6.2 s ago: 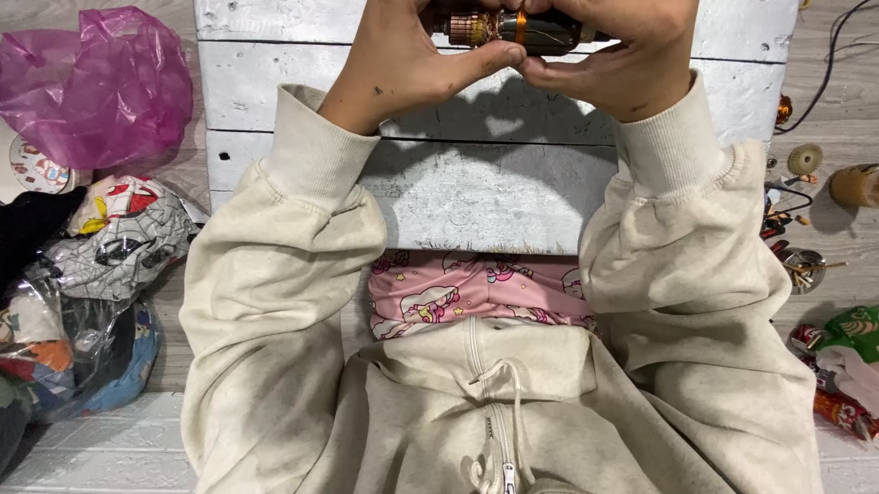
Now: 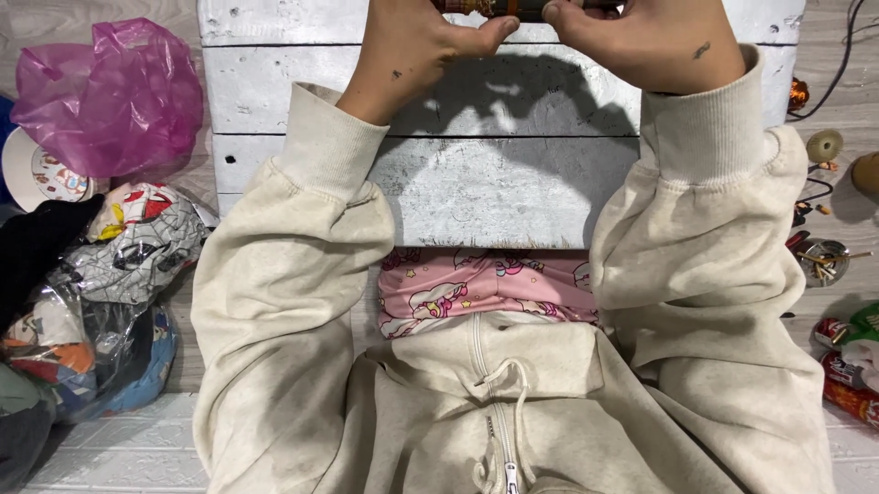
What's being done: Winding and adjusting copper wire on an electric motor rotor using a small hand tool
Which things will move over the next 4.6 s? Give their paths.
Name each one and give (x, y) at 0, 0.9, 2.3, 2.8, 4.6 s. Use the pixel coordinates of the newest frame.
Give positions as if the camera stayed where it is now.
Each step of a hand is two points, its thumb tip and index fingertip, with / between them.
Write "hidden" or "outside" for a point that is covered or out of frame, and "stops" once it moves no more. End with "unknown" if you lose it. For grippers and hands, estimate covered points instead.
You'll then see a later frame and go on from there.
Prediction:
copper-wound motor rotor: (522, 7) outside (513, 57) (503, 25) (507, 54)
left hand: (515, 29)/(490, 6) outside/(472, 11) (505, 62)/(495, 39) (502, 45)/(494, 18) (496, 69)/(498, 32)
right hand: (554, 3)/(572, 12) (509, 34)/outside outside/(571, 12) (530, 21)/(533, 14) outside/(562, 9)

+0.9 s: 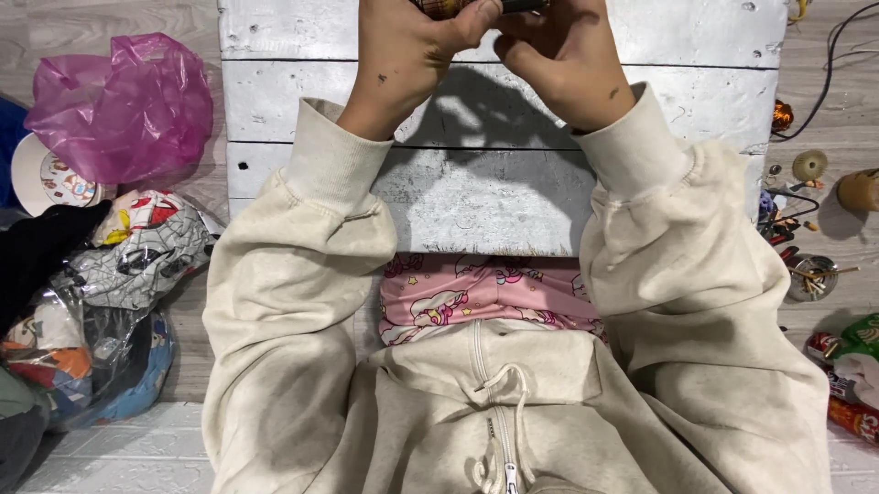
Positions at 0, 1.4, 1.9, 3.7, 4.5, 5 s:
copper-wound motor rotor: (492, 5) (513, 71) (503, 43) (507, 69) (474, 33) (453, 10)
left hand: (497, 6)/(475, 29) (505, 76)/(495, 55) (502, 61)/(495, 36) (496, 83)/(499, 49) (462, 13)/(468, 27) outside
right hand: (509, 51)/(499, 4) (535, 20)/(567, 32) (528, 39)/(531, 33) (532, 19)/(558, 29) (512, 8)/(501, 7) (503, 13)/outside

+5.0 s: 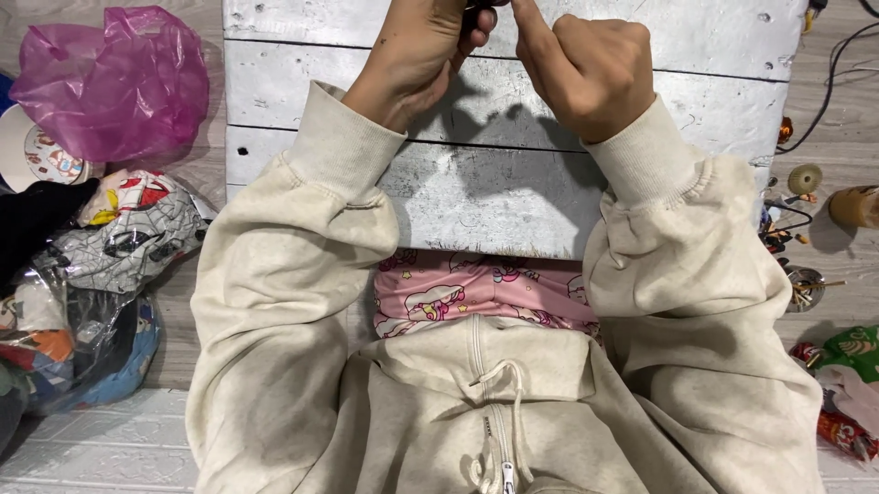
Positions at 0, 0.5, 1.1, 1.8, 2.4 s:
copper-wound motor rotor: (475, 10) (488, 10) (477, 7) (458, 10) (465, 8)
left hand: outside outside outside outside/(489, 11) outside/(487, 19)
right hand: (525, 16)/outside (553, 11)/(528, 0) (551, 8)/outside (533, 19)/outside (532, 27)/outside

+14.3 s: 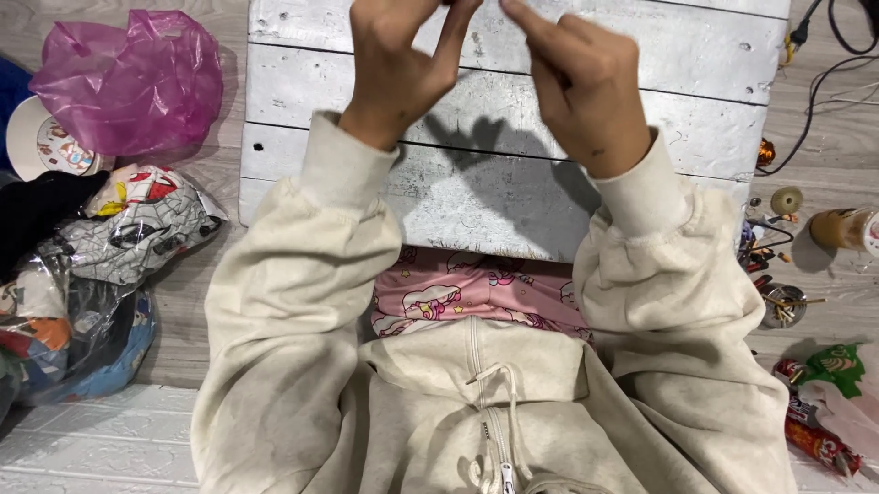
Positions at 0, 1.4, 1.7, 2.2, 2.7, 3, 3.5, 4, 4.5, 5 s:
copper-wound motor rotor: hidden (442, 85) (447, 89) (440, 89) (465, 127) (482, 172) (468, 160) (458, 121) (455, 134) (460, 150)
left hand: (488, 1)/outside (438, 112)/(427, 83) (443, 114)/(439, 86) (440, 112)/(427, 81) (459, 147)/(455, 105) (468, 188)/(475, 157) (476, 174)/(477, 140) (460, 143)/(452, 105) (444, 151)/(451, 114) (446, 155)/(466, 127)
right hand: (534, 45)/(502, 2) (467, 122)/(456, 114) (491, 110)/(482, 112) (467, 142)/(452, 134) (499, 139)/(498, 159) (499, 133)/(495, 123) (495, 144)/(498, 148) (496, 166)/(478, 139) (496, 161)/(485, 146) (490, 165)/(493, 153)

